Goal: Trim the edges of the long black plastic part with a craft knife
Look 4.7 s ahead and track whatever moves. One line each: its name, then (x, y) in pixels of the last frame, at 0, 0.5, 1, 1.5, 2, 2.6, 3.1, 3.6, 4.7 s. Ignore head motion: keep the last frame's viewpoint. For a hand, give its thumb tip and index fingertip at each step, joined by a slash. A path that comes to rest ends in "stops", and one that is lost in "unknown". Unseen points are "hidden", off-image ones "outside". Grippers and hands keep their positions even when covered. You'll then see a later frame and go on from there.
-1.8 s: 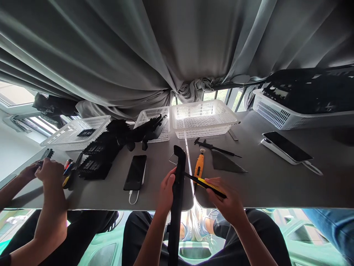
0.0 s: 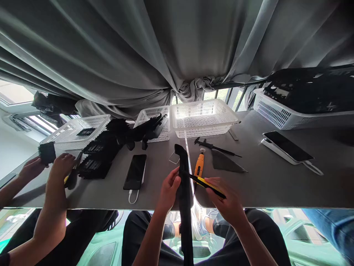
long black plastic part: (185, 199) (179, 200) (179, 200) (179, 199) (178, 198) (175, 196) (177, 195) stops

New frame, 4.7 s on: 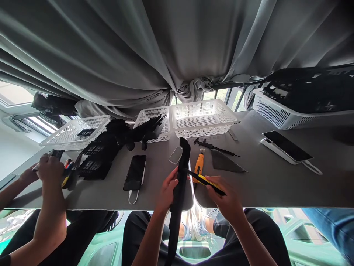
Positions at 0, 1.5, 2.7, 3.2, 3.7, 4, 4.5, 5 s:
long black plastic part: (179, 194) (191, 188) (177, 193) stops
yellow and black craft knife: (206, 183) (208, 186) (206, 185) (208, 190) (207, 188) (207, 191) (206, 195) (205, 196)
left hand: (179, 178)/(181, 167) (181, 175)/(177, 166) (176, 174)/(178, 167) (176, 172)/(179, 168) stops
right hand: (208, 186)/(205, 180) (208, 188)/(204, 182) (208, 187)/(204, 181) (207, 192)/(202, 188) (206, 191)/(202, 185) (204, 195)/(200, 188) (204, 198)/(198, 193) (205, 197)/(198, 192)

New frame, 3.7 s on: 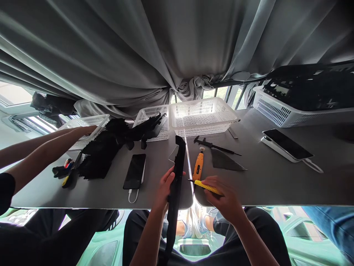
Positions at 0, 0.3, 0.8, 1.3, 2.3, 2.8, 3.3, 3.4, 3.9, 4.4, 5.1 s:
long black plastic part: (175, 192) (174, 192) (174, 191) (175, 191) (175, 192) (176, 193) (180, 188) (180, 187) (183, 184) (184, 176) (183, 170)
yellow and black craft knife: (206, 187) (206, 190) (206, 193) (205, 195) (205, 187) (205, 183) (205, 183) (205, 184) (206, 181) (206, 178) (205, 186)
left hand: (175, 171)/(178, 166) (175, 171)/(177, 166) (173, 170)/(176, 165) (174, 170)/(177, 165) (175, 171)/(178, 166) (176, 171)/(178, 166) (182, 185)/(181, 164) (184, 189)/(181, 164) (187, 188)/(183, 165) (183, 179)/(183, 168) (177, 176)/(180, 171)
right hand: (205, 190)/(201, 183) (204, 193)/(200, 187) (203, 196)/(198, 192) (204, 196)/(197, 191) (206, 190)/(202, 184) (207, 187)/(203, 181) (205, 187)/(202, 181) (205, 187)/(202, 181) (207, 185)/(203, 178) (207, 182)/(204, 175) (203, 190)/(200, 180)

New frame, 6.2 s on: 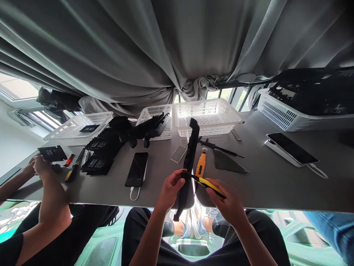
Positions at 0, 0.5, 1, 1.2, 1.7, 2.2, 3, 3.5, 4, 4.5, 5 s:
long black plastic part: (188, 167) (186, 166) (185, 165) (185, 165) (185, 164) (185, 164) (185, 162) stops
left hand: (186, 178)/(187, 171) (184, 176)/(184, 169) (182, 174)/(182, 168) (182, 174)/(182, 167) (182, 174)/(181, 168) (182, 175)/(182, 168) (182, 174)/(182, 168) (181, 174)/(181, 168) (181, 173)/(181, 168) (181, 173)/(181, 167) (177, 172)/(177, 169)

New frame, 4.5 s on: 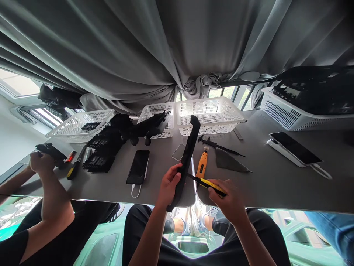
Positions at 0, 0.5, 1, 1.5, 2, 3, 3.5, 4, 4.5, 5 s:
long black plastic part: (186, 161) (184, 160) (188, 157) (186, 157) (183, 156) (181, 155) (180, 154) (181, 154) (183, 155) (184, 155)
left hand: (182, 172)/(182, 165) (179, 170)/(178, 168) (184, 182)/(184, 164) (181, 178)/(181, 163) (178, 175)/(179, 161) (179, 171)/(177, 160) (178, 171)/(176, 160) (177, 171)/(175, 160) (178, 172)/(178, 162) (178, 172)/(178, 161)

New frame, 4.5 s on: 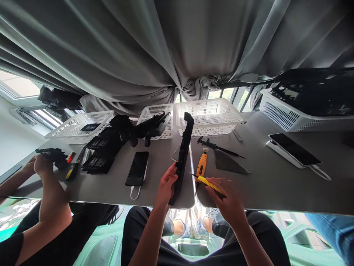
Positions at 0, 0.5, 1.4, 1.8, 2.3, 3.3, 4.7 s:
long black plastic part: (183, 157) (183, 156) (180, 156) (184, 156) (187, 157) (182, 153) (185, 146)
yellow and black craft knife: (207, 183) (207, 184) (208, 191) (208, 183) (207, 183) (205, 191) (206, 187)

